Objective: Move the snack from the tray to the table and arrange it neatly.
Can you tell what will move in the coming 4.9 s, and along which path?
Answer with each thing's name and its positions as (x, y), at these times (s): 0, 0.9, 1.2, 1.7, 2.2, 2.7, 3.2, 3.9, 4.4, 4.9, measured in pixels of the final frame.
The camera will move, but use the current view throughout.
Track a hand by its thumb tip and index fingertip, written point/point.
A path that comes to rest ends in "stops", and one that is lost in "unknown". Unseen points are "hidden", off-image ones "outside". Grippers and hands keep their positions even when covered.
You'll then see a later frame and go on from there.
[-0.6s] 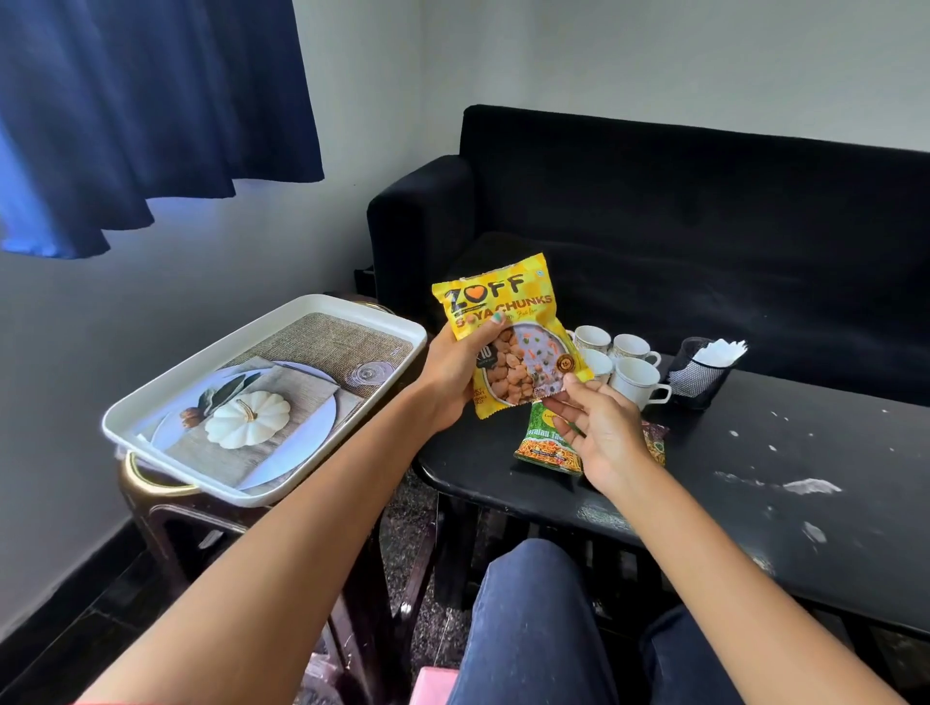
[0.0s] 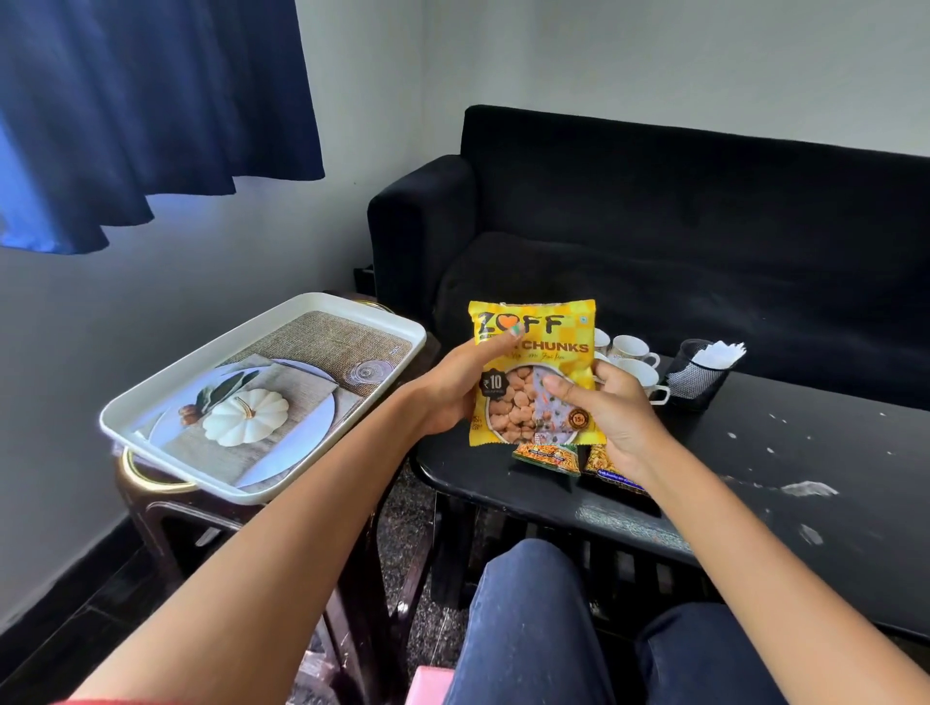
yellow Zoff soya chunks packet: (533, 374) (548, 400) (568, 396) (582, 416) (628, 439) (680, 464) (716, 479) (729, 510) (730, 495) (726, 485)
left hand: (524, 331)/(537, 350) (508, 342)/(521, 359) (544, 385)/(547, 398) (572, 409)/(574, 413) (628, 421)/(623, 425) (688, 447)/(669, 449) (712, 434)/(703, 444) (650, 445)/(663, 429) (658, 462)/(651, 422) (665, 458)/(653, 418)
right hand: (541, 378)/(549, 363) (555, 413)/(561, 391) (574, 409)/(578, 389) (583, 415)/(585, 395) (646, 423)/(633, 414) (676, 442)/(676, 435) (719, 448)/(715, 448) (746, 491)/(773, 460) (682, 474)/(704, 449) (678, 465)/(702, 441)

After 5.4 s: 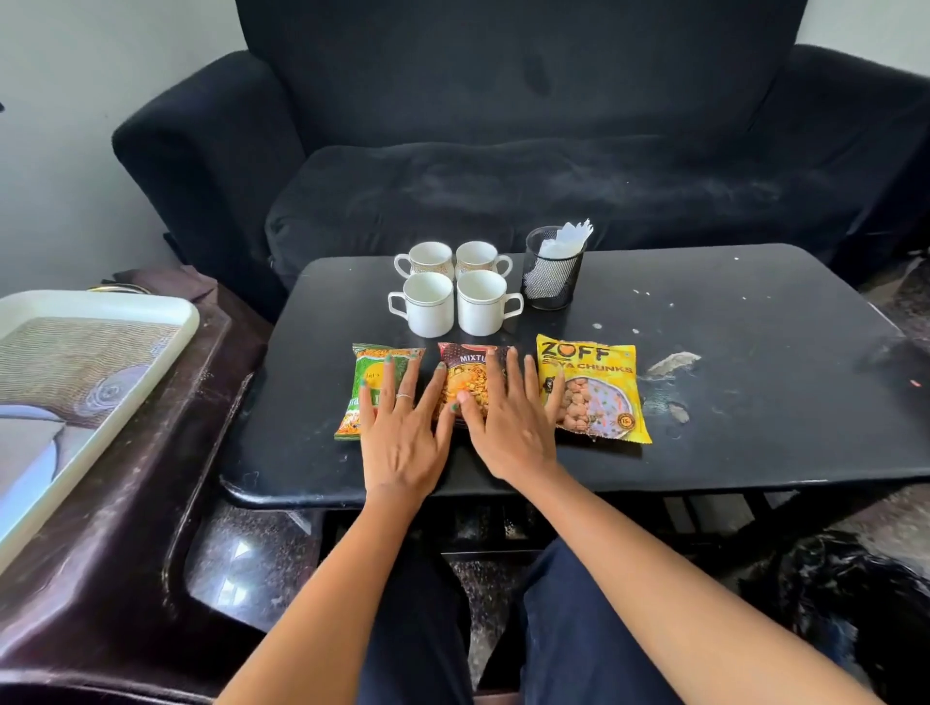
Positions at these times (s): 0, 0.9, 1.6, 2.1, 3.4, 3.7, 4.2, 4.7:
left hand: (450, 400)/(437, 361) (458, 365)/(443, 331) (454, 299)/(422, 273) (448, 269)/(416, 254) (449, 261)/(448, 234) (475, 309)/(467, 268) (503, 392)/(488, 338) (515, 397)/(501, 356)
right hand: (464, 390)/(494, 349) (490, 351)/(501, 318) (461, 308)/(479, 273) (457, 306)/(478, 268) (462, 264)/(471, 237) (481, 325)/(491, 288) (509, 403)/(528, 363) (529, 402)/(550, 367)

